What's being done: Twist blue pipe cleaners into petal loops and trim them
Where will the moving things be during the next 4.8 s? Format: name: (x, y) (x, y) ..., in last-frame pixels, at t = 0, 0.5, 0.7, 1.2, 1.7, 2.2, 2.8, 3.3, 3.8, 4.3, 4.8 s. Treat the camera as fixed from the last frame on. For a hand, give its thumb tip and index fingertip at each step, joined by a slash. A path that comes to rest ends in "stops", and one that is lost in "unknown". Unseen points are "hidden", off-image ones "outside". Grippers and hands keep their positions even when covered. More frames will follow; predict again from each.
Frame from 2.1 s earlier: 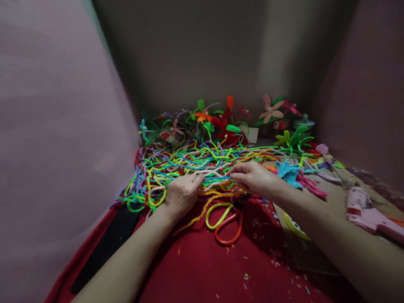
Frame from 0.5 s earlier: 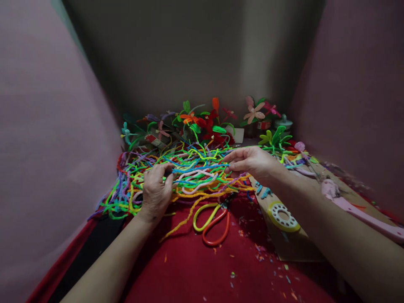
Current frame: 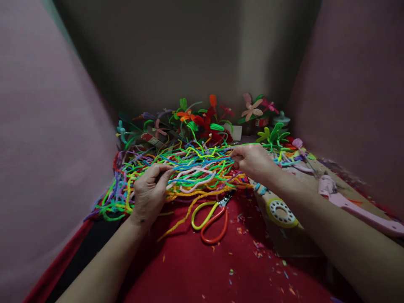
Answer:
bright blue pipe cleaner: (201, 164) (212, 162) (206, 158) (198, 157) hidden hidden hidden hidden hidden hidden hidden
left hand: (173, 171)/(174, 172) (180, 183)/(186, 183) (174, 177)/(176, 176) (164, 168)/(165, 168) (185, 191)/(179, 177) (176, 180)/(176, 175) (164, 170)/(162, 162) (162, 170)/(162, 161) (180, 184)/(183, 176) (189, 191)/(191, 187) (188, 186)/(187, 182)
right hand: (239, 158)/(232, 161) (245, 149)/(240, 149) (243, 146)/(238, 148) (244, 137)/(239, 142) (216, 195)/(209, 198) (216, 181)/(208, 183) (223, 166)/(218, 172) (227, 159)/(222, 164) (223, 162)/(219, 166) (189, 160)/(182, 155) (193, 185)/(194, 182)

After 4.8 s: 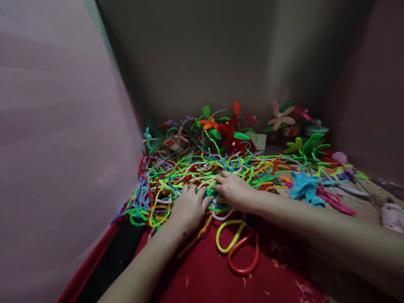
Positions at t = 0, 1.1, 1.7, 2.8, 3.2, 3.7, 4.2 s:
left hand: (211, 198)/(208, 192) (211, 202)/(209, 193) (218, 210)/(218, 196) (201, 197)/(208, 185) stops
right hand: (216, 197)/(216, 193) (214, 194)/(213, 186) (213, 189)/(213, 188) (218, 177)/(217, 168) (219, 180)/(218, 174) (221, 182)/(218, 172) (225, 184)/(220, 174)

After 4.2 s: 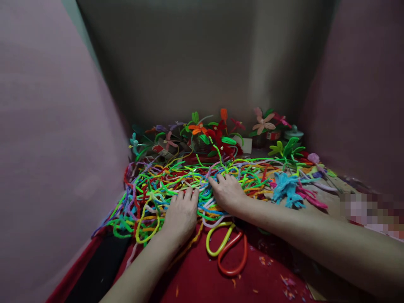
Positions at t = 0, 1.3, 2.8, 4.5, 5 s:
right hand: (215, 188)/(209, 178) (215, 193)/(208, 185) (266, 145)/(268, 144) unknown

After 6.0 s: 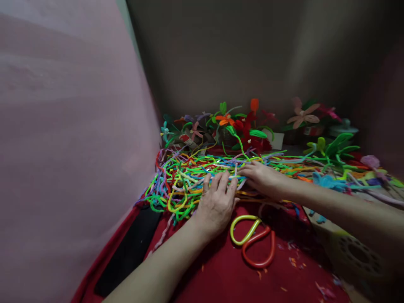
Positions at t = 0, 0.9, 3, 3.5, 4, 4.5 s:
pile of multicolored pipe cleaners: (220, 172) (223, 173) (224, 170) (225, 170) (230, 169) (229, 169)
left hand: (237, 196)/(236, 178) (220, 192)/(226, 178) (237, 197)/(235, 194) (209, 199)/(210, 177) (204, 168)/(204, 169) (204, 165)/(204, 165)

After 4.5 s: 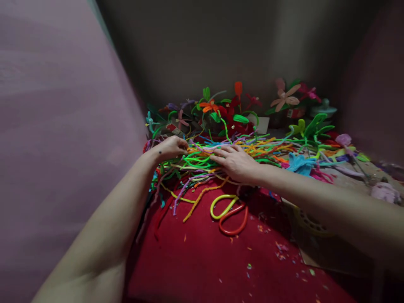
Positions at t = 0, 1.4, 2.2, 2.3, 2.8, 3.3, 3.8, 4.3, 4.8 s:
left hand: (188, 153)/(189, 153) (192, 152)/(192, 149) (152, 159)/(154, 156) (159, 163)/(162, 162) (179, 180)/(182, 182) (173, 175)/(176, 177) (173, 174)/(177, 171) (170, 182)/(172, 185) (181, 174)/(182, 175)
right hand: (220, 168)/(210, 159) (220, 160)/(211, 150) (222, 154)/(212, 149) stops

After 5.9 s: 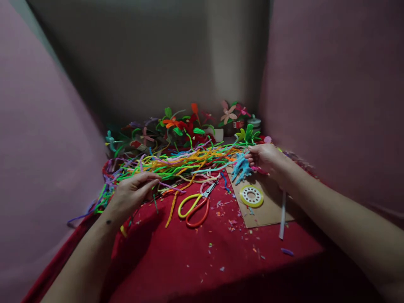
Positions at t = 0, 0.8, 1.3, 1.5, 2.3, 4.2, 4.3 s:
pale blue-green pipe cleaner: (211, 169) (230, 163) (242, 174) (234, 169) (218, 169) hidden hidden
left hand: (159, 182)/(161, 181) (217, 165)/(223, 168) (233, 183)/(231, 188) (225, 184)/(225, 193) (211, 198)/(214, 206) (114, 184)/(110, 180) (111, 186)/(109, 184)
right hand: (246, 148)/(247, 151) (250, 152)/(252, 153) (249, 159)/(249, 162) (244, 153)/(244, 156) (216, 164)/(214, 165) (200, 185)/(197, 186) (199, 186)/(196, 186)

